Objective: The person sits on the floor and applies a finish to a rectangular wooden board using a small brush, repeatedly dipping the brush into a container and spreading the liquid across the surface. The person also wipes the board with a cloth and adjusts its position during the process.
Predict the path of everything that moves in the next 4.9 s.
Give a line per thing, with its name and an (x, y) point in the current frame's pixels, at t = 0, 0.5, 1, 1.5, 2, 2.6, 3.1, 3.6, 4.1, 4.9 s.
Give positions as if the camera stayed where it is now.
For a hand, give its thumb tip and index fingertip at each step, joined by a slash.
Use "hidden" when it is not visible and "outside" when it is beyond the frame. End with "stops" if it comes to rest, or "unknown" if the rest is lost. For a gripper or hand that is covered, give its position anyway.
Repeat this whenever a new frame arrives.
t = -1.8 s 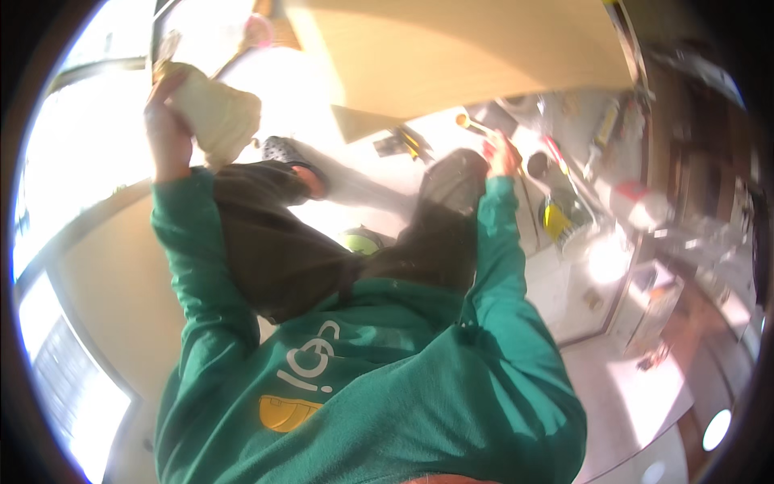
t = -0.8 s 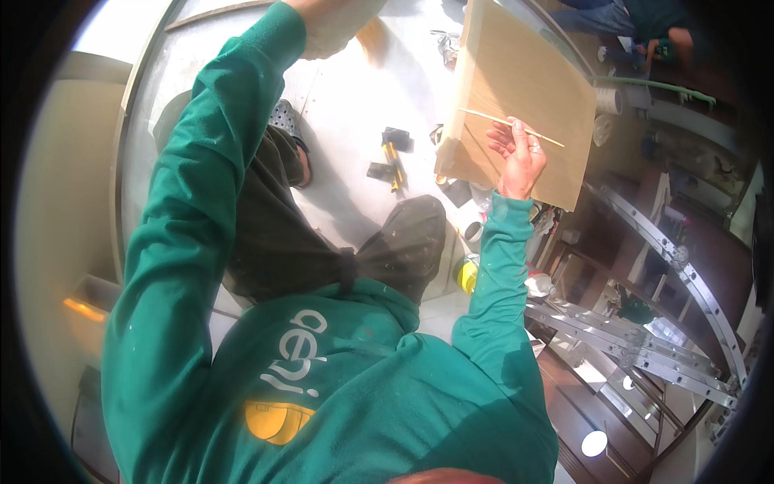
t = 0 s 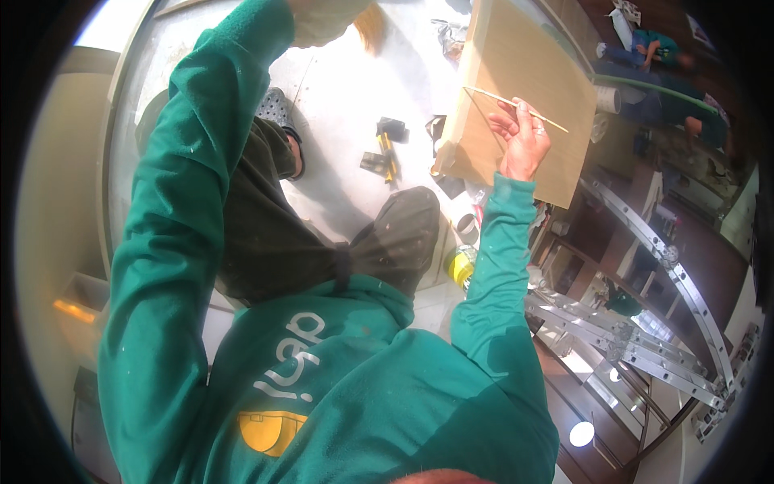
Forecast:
thin wooden-handled paintbrush: (516, 106) (517, 95) (518, 107) (517, 104) (506, 136) (505, 147) (514, 112) (522, 90) (509, 249) (439, 176)
crumpled off-white cloth: (329, 18) (330, 18) (325, 17) (329, 16) (317, 23) (312, 33) (322, 22) (338, 5) (340, 13) (367, 27)
right hand: (520, 105)/(512, 100) (520, 91)/(512, 89) (520, 104)/(511, 100) (520, 99)/(513, 96) (509, 131)/(501, 129) (503, 142)/(495, 138) (513, 107)/(506, 104) (523, 86)/(517, 83) (517, 253)/(514, 247) (436, 173)/(435, 171)

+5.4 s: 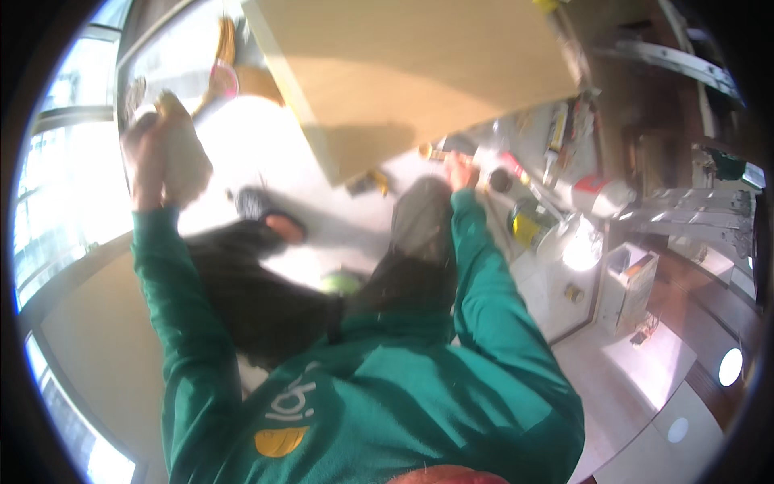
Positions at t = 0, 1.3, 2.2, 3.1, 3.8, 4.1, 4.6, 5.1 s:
thin wooden-handled paintbrush: (452, 155) (474, 56) (376, 8) (354, 11) (333, 0) outside outside (294, 6)
crumpled off-white cloth: (179, 151) (175, 104) (120, 147) (131, 153) (130, 159) (132, 154) (125, 161) (121, 167)
left hand: (167, 113)/(168, 122) (139, 64)/(152, 60) (80, 130)/(82, 109) (73, 126)/(82, 104) (65, 135)/(76, 114) (62, 146)/(74, 124) (57, 159)/(69, 134) (56, 165)/(67, 140)
right hand: (452, 153)/(451, 156) (494, 43)/(474, 45) (395, 1)/(382, 1) (351, 5)/(346, 8) outside/(326, 2) (280, 0)/(286, 6) (271, 2)/(277, 7) (284, 13)/(290, 17)

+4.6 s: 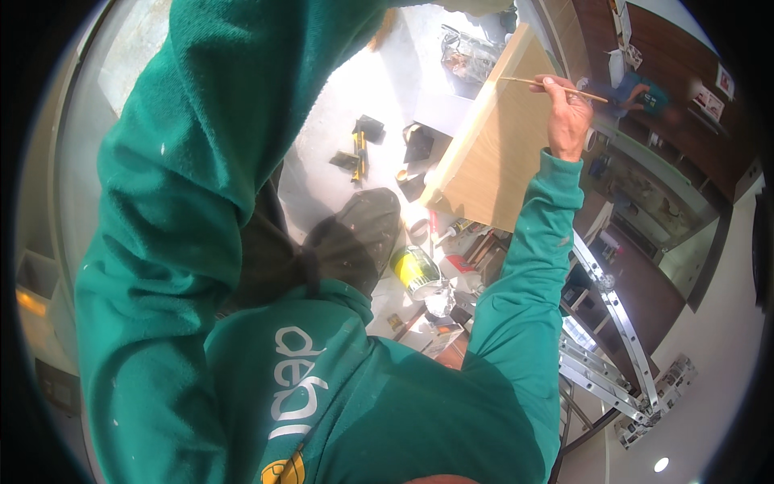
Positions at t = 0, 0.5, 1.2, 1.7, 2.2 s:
thin wooden-handled paintbrush: (554, 87) (545, 100) (534, 126) (538, 123) (540, 112)
right hand: (548, 78)/(539, 74) (539, 91)/(530, 89) (527, 116)/(516, 112) (531, 112)/(522, 107) (533, 102)/(524, 98)

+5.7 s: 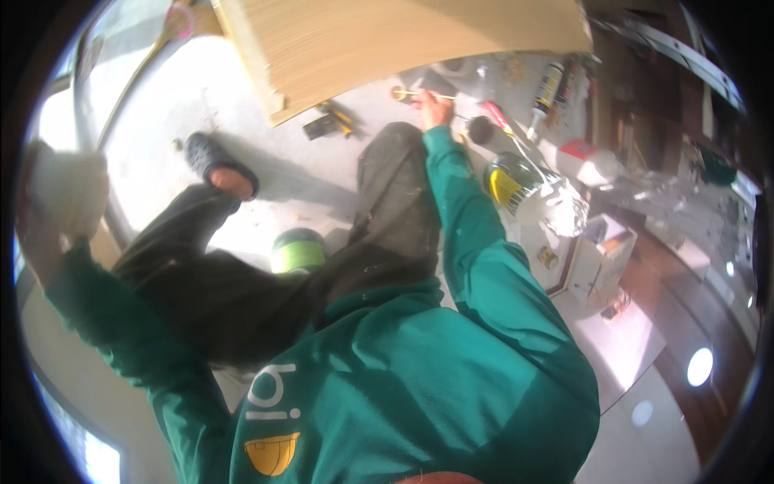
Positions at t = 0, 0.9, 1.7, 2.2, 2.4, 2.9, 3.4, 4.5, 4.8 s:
thin wooden-handled paintbrush: (428, 96) (489, 38) outside outside outside outside hidden hidden hidden
crumpled off-white cloth: (70, 194) (81, 134) (67, 93) (67, 95) (68, 95) (72, 86) (68, 92) hidden hidden
right hand: (420, 89)/(420, 91) (528, 48)/(500, 36) outside outside outside outside unknown

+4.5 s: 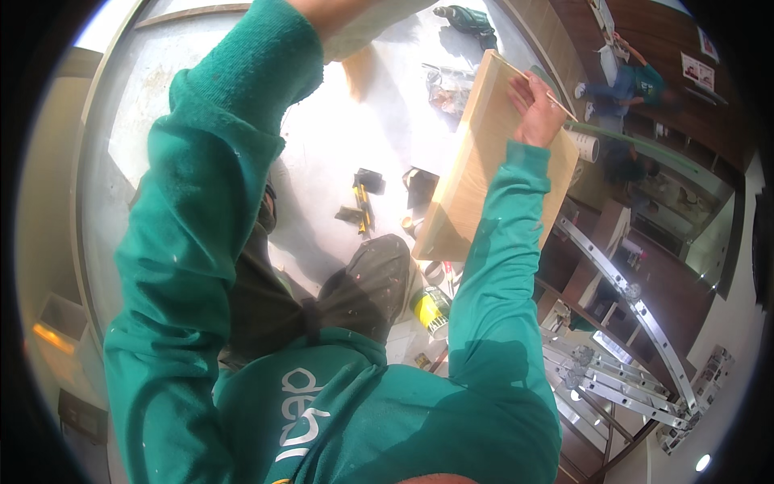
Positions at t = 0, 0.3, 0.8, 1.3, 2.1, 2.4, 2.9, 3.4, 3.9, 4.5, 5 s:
thin wooden-handled paintbrush: (538, 90) (538, 92) (538, 96) (537, 79) (539, 248) (471, 313) (436, 262) (406, 230) (413, 233) (421, 256) (499, 291)
crumpled off-white cloth: (382, 21) (383, 21) (379, 25) (378, 21) (345, 50) (335, 33) (322, 13) outside (332, 9) (324, 1) (344, 19)
right hand: (533, 78)/(527, 73) (531, 80)/(526, 76) (531, 84)/(524, 81) (526, 69)/(521, 67) (548, 246)/(539, 234) (478, 311)/(471, 299) (439, 258)/(435, 253) (404, 217)/(403, 216) (412, 221)/(407, 220) (430, 267)/(423, 259) (507, 305)/(505, 296)

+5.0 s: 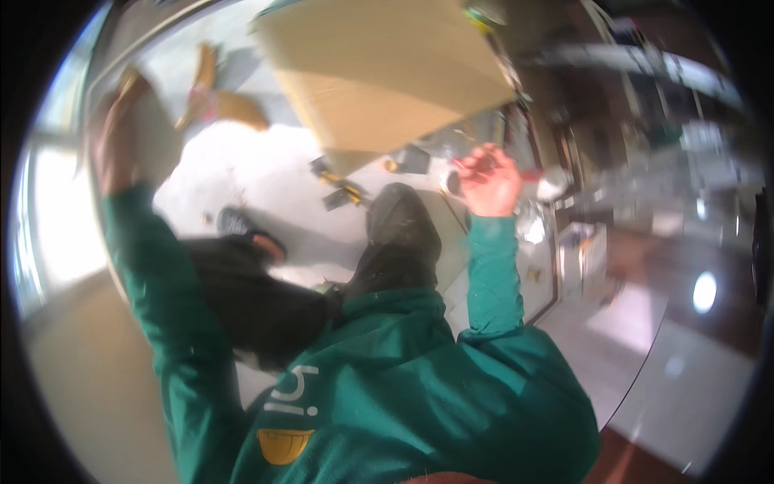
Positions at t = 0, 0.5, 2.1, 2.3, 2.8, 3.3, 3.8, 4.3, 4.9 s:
thin wooden-handled paintbrush: (481, 149) (370, 60) (325, 16) outside (305, 3) outside outside outside (328, 14)
crumpled off-white cloth: (150, 131) (156, 162) (162, 139) (161, 137) (158, 138) (160, 135) (160, 136) (160, 135) hidden
left hand: (132, 85)/(136, 87) (136, 94)/(142, 90) (156, 94)/(157, 90) (158, 93)/(159, 89) (154, 95)/(155, 91) (160, 95)/(161, 90) (163, 95)/(163, 90) (166, 96)/(166, 91) (168, 101)/(169, 95)
right hand: (503, 154)/(491, 148) (363, 57)/(353, 59) (308, 20)/(309, 25) (297, 5)/(297, 11) (291, 9)/(292, 14) outside outside (282, 2)/(280, 5) (314, 17)/(317, 23)

